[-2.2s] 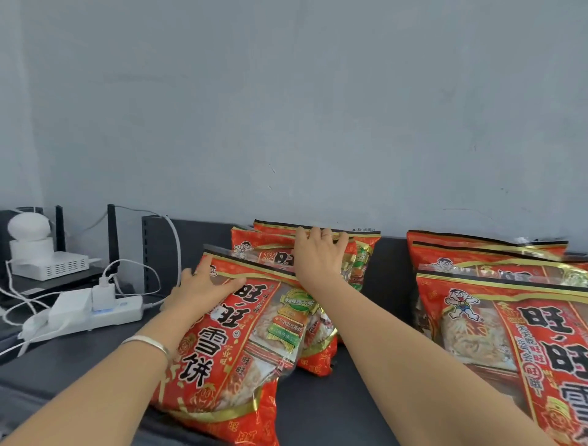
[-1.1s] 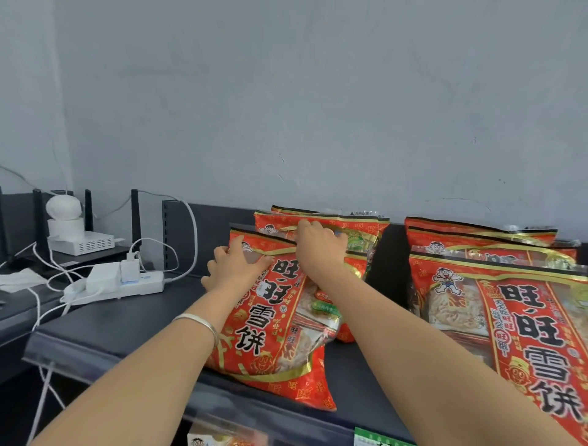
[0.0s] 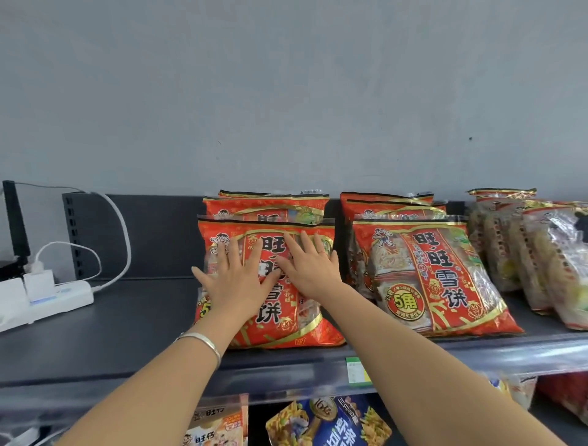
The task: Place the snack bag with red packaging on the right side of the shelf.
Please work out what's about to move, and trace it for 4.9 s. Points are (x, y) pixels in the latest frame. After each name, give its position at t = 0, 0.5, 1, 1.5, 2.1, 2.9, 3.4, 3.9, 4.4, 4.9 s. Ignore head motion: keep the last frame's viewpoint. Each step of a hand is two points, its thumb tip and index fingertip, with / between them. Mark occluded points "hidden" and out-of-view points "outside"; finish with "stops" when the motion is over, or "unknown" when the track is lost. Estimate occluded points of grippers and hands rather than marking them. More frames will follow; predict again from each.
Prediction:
red rice cracker bag: (268, 283) (253, 278) (253, 278) (253, 278) (253, 278) hidden hidden hidden hidden hidden
large clear snow cracker bag: (570, 271) (570, 271) (570, 271) (570, 271) (570, 271) (582, 266) (587, 261) stops
left hand: (278, 266)/(256, 234) (374, 288)/(367, 252) (450, 319)/(423, 276) (444, 318)/(419, 281) (556, 266)/(529, 232) (560, 234)/(509, 220) (534, 190)/(512, 191) (519, 206)/(497, 206) (496, 203)/(499, 209) (510, 193)/(494, 196)
right hand: (277, 253)/(286, 229) (374, 261)/(380, 238) (461, 295)/(472, 274) (464, 299)/(467, 274) (554, 256)/(567, 232) outside (556, 188)/(535, 184) (505, 195)/(499, 196) (491, 192)/(485, 195) (510, 189)/(499, 187)

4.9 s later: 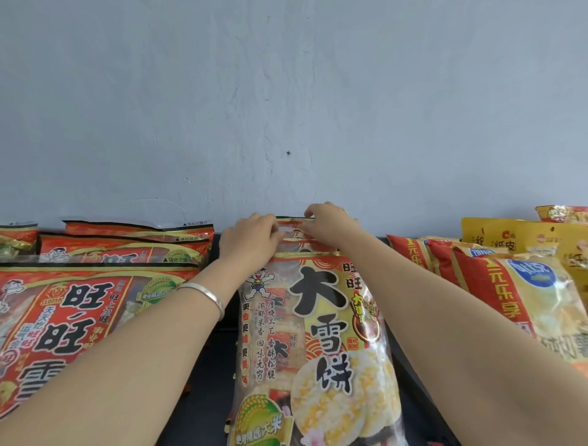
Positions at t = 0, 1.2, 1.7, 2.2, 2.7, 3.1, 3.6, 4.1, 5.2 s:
large clear snow cracker bag: (314, 349) (302, 343) (286, 337) stops
yellow and red potato chip bag: (528, 313) (528, 313) (528, 313) (528, 313) (528, 313) (528, 313) (528, 313) (528, 313) (514, 326)
yellow and red potato chip bag: hidden (479, 304) (472, 281) (467, 264) (464, 252) (463, 253) (446, 277) (455, 275) (455, 275)
left hand: (285, 226)/(275, 229) (361, 379)/(350, 318) (462, 314)/(446, 269) (455, 230)/(441, 218) (416, 238)/(408, 239) (405, 247)/(390, 232) (385, 240)/(389, 234) (386, 212)/(399, 219) (542, 319)/(469, 271)
right hand: (308, 220)/(307, 217) (360, 354)/(363, 305) (485, 283)/(474, 256) (489, 227)/(467, 222) (449, 245)/(442, 247) (438, 243)/(438, 246) (419, 237)/(416, 239) (443, 220)/(432, 222) (530, 307)/(524, 275)

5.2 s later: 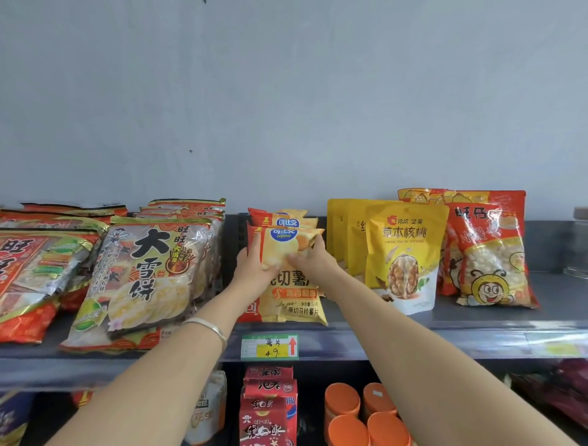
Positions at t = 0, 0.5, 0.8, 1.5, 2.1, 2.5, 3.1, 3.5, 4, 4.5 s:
left hand: (290, 259)/(267, 231) (338, 246)/(329, 217) (375, 270)/(352, 234) (360, 269)/(346, 230) (343, 186)/(343, 179) (348, 176)/(333, 175) (346, 190)/(348, 205) (341, 183)/(330, 193) (340, 169)/(340, 175) (375, 178)/(378, 175)
right hand: (288, 252)/(311, 234) (365, 237)/(365, 228) (420, 259)/(437, 244) (434, 267)/(442, 248) (408, 178)/(398, 181) (388, 183)/(379, 183) (376, 200)/(374, 201) (376, 195)/(372, 197) (381, 187)/(377, 191) (421, 189)/(413, 193)

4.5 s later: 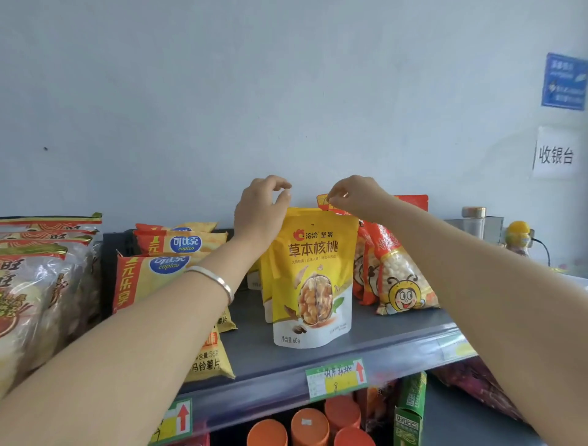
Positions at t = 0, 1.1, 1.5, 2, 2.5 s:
red Wangzai mini bun snack bag: (402, 271) (400, 259) (397, 260) (398, 260) (403, 261)
left hand: (283, 185)/(288, 182) (410, 287)/(374, 263) (397, 295)/(371, 266) (396, 288)/(376, 259) (397, 283)/(386, 265)
right hand: (334, 197)/(327, 201) (423, 257)/(421, 255) (422, 256)/(407, 257) (424, 258)/(421, 257) (425, 262)/(427, 253)

